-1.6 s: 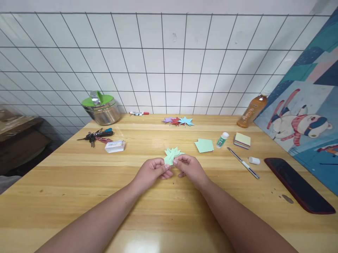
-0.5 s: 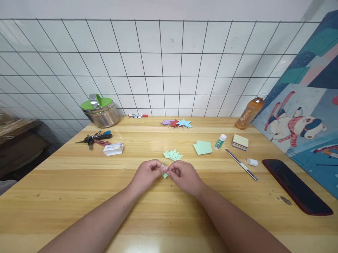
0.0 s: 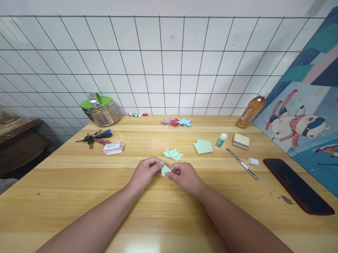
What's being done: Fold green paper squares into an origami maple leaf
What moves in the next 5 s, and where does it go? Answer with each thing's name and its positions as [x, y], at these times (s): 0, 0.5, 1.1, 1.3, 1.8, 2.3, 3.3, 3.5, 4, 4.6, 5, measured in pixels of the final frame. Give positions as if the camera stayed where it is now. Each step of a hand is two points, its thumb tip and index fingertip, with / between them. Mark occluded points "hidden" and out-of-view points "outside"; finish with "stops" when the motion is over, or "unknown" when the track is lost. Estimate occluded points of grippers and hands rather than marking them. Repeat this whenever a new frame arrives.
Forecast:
small folded green paper piece: [165, 171] [165, 171] [166, 169] [166, 168] [163, 167] [165, 171] [169, 163] [168, 163] [167, 165] stops
right hand: [167, 174]/[170, 178] [167, 175]/[171, 178] [168, 172]/[172, 177] [167, 172]/[170, 176] [172, 165]/[169, 166] [169, 170]/[170, 175] [172, 161]/[176, 168] [171, 163]/[176, 169] [170, 166]/[175, 172] [172, 171]/[168, 166] [171, 169]/[168, 169]

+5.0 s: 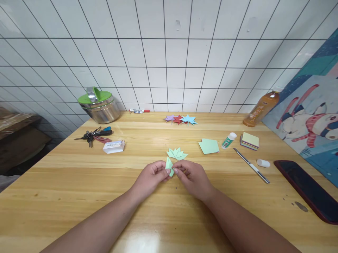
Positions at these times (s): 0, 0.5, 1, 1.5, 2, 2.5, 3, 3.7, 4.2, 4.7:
small folded green paper piece: [170, 167] [169, 167] [170, 167] [171, 170] [170, 169] [168, 167] [171, 174] stops
left hand: [173, 170]/[172, 172] [174, 170]/[171, 172] [175, 172]/[171, 175] [174, 173]/[167, 179] unknown
right hand: [176, 171]/[173, 171] [176, 175]/[170, 169] [176, 170]/[175, 170] [175, 170]/[176, 166] [174, 169]/[175, 175] [173, 172]/[174, 173] [177, 170]/[174, 171] [176, 169]/[171, 164] [176, 168]/[174, 173] [172, 171]/[175, 173]

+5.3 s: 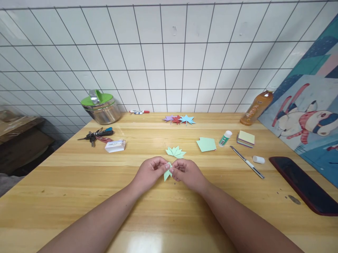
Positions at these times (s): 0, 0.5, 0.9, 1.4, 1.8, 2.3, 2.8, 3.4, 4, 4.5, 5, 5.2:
small folded green paper piece: [168, 172] [169, 173] [172, 172] [169, 166] [151, 147] [149, 151] stops
green origami maple leaf body: [176, 152] [176, 152] [176, 152] [176, 152] [176, 152] [176, 152] [177, 153] [181, 162] [177, 164] stops
green and white glue stick: [225, 138] [225, 138] [225, 138] [225, 138] [225, 138] [223, 138] [201, 142] [193, 154] [187, 156] [190, 152] [194, 154] [186, 158]
left hand: [171, 165]/[168, 169] [171, 166]/[169, 167] [170, 168]/[167, 171] [167, 162]/[166, 167] [150, 145]/[150, 147] [148, 149]/[148, 142] [170, 165]/[176, 154] [179, 186]/[183, 168] stops
right hand: [169, 170]/[172, 173] [172, 173]/[174, 176] [174, 166]/[174, 168] [182, 159]/[182, 155] [225, 144]/[242, 138] [217, 140]/[225, 136] [198, 142]/[201, 138] [185, 153]/[194, 157] [180, 157]/[188, 159] [182, 153]/[190, 155] [187, 152]/[193, 156] [180, 158]/[186, 160]

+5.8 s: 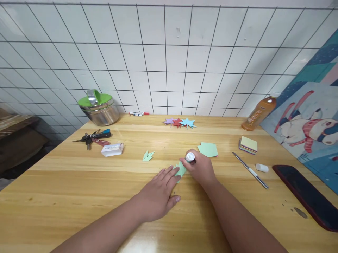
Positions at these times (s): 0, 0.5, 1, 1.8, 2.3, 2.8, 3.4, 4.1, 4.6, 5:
small folded green paper piece: [148, 156] [148, 156] [148, 156] [157, 152] [184, 158] [193, 159] [184, 169] stops
green origami maple leaf body: [181, 169] [179, 172] [178, 177] [178, 177] [177, 176] [178, 179] stops
green and white glue stick: [190, 158] [213, 139] [232, 146] stops
left hand: [178, 198]/[182, 178] [173, 180]/[175, 169] [148, 160]/[144, 157] [150, 155]/[151, 156] [171, 180]/[176, 173] [175, 192]/[180, 177] [174, 194]/[180, 177] [174, 194]/[179, 177] [175, 194]/[182, 177] [176, 194]/[182, 176]
right hand: [183, 158]/[187, 159] [214, 144]/[213, 140] [227, 146]/[230, 142] [179, 167]/[174, 160] [184, 161]/[183, 160] [190, 164]/[190, 162] [188, 168]/[187, 171] [188, 167]/[185, 167] stops

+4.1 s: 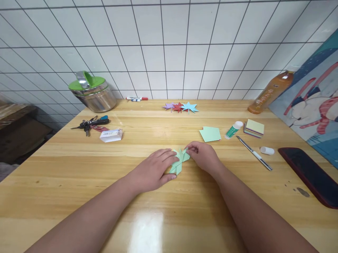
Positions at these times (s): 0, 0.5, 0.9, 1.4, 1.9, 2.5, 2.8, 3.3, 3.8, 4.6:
left hand: [175, 177]/[180, 161] [175, 177]/[182, 161] [176, 177]/[183, 160] [177, 176]/[184, 163] [177, 176]/[184, 164] [177, 177]/[183, 164] [177, 178]/[183, 164] [177, 179]/[184, 162] [177, 178]/[184, 164] [177, 172]/[178, 146]
right hand: [189, 151]/[185, 151] [188, 151]/[184, 151] [188, 151]/[185, 151] [189, 150]/[185, 150] [184, 151]/[184, 149] [183, 152]/[183, 150] [180, 153]/[184, 149] [183, 153]/[183, 154] [183, 152]/[186, 150] [186, 145]/[185, 145]

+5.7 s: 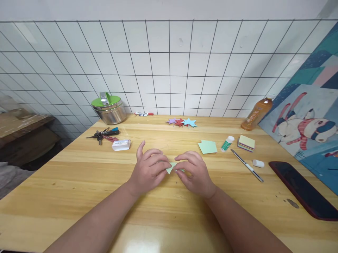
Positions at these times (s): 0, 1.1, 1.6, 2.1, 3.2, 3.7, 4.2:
small folded green paper piece: [174, 165] [173, 162] [176, 161] [174, 159] [175, 160] [174, 159] [186, 159]
green origami maple leaf body: [170, 169] [167, 167] [171, 169] [169, 166] [170, 167] [169, 167] [179, 162]
left hand: [166, 167]/[171, 168] [170, 166]/[169, 163] [173, 166]/[170, 169] [171, 162]/[169, 166] [172, 162]/[170, 165] [170, 161]/[170, 165] [160, 148]/[164, 150]
right hand: [178, 169]/[175, 169] [177, 163]/[175, 160] [177, 162]/[180, 165] [180, 156]/[178, 157] [175, 162]/[178, 166] [186, 158]/[182, 147] [183, 160]/[183, 150]

